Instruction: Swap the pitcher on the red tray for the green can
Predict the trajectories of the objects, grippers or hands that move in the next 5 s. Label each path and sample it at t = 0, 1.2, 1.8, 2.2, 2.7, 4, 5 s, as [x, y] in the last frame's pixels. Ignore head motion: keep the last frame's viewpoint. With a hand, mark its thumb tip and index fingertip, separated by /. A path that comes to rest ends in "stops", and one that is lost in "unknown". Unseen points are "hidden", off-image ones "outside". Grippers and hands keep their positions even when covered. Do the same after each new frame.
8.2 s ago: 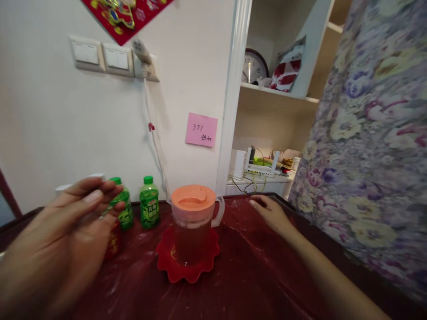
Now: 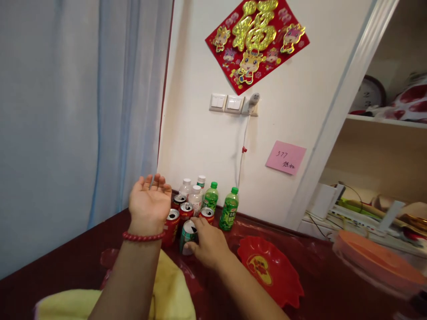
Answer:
clear pitcher with orange lid: [370, 284] [370, 284] [370, 284] [370, 284] [370, 284] [385, 270] [342, 258]
green can: [189, 237] [261, 240] [271, 258] [284, 260] [284, 260] [275, 258] [268, 250]
right hand: [187, 246]/[190, 219] [256, 236]/[260, 222] [265, 261]/[270, 234] [409, 256]/[397, 247] outside/[423, 286] outside [385, 236]/[391, 262]

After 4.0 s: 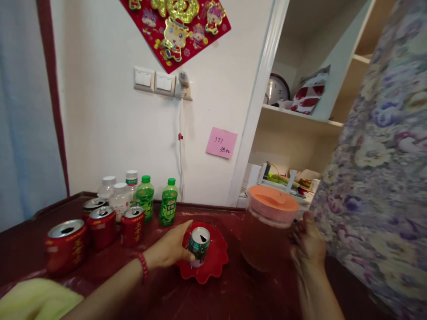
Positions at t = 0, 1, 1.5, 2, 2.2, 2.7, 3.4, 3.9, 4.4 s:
clear pitcher with orange lid: [267, 228] [243, 229] [238, 232] [236, 235] stops
green can: [198, 246] [195, 240] stops
left hand: [190, 258]/[194, 220] [199, 246]/[197, 225] stops
right hand: [306, 209]/[302, 230] [271, 201]/[275, 220] [262, 203]/[267, 219] unknown

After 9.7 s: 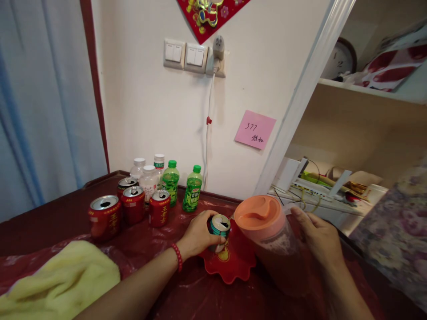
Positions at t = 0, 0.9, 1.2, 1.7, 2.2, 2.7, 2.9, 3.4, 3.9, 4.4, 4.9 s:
right hand: [292, 208]/[301, 230] [291, 208]/[299, 229] [291, 207]/[300, 229] [291, 208]/[300, 228] [291, 207]/[297, 227] [291, 208]/[296, 226] [292, 208]/[297, 227] [290, 208]/[296, 228] [290, 208]/[296, 226] [289, 208]/[294, 225] [289, 208]/[290, 221]

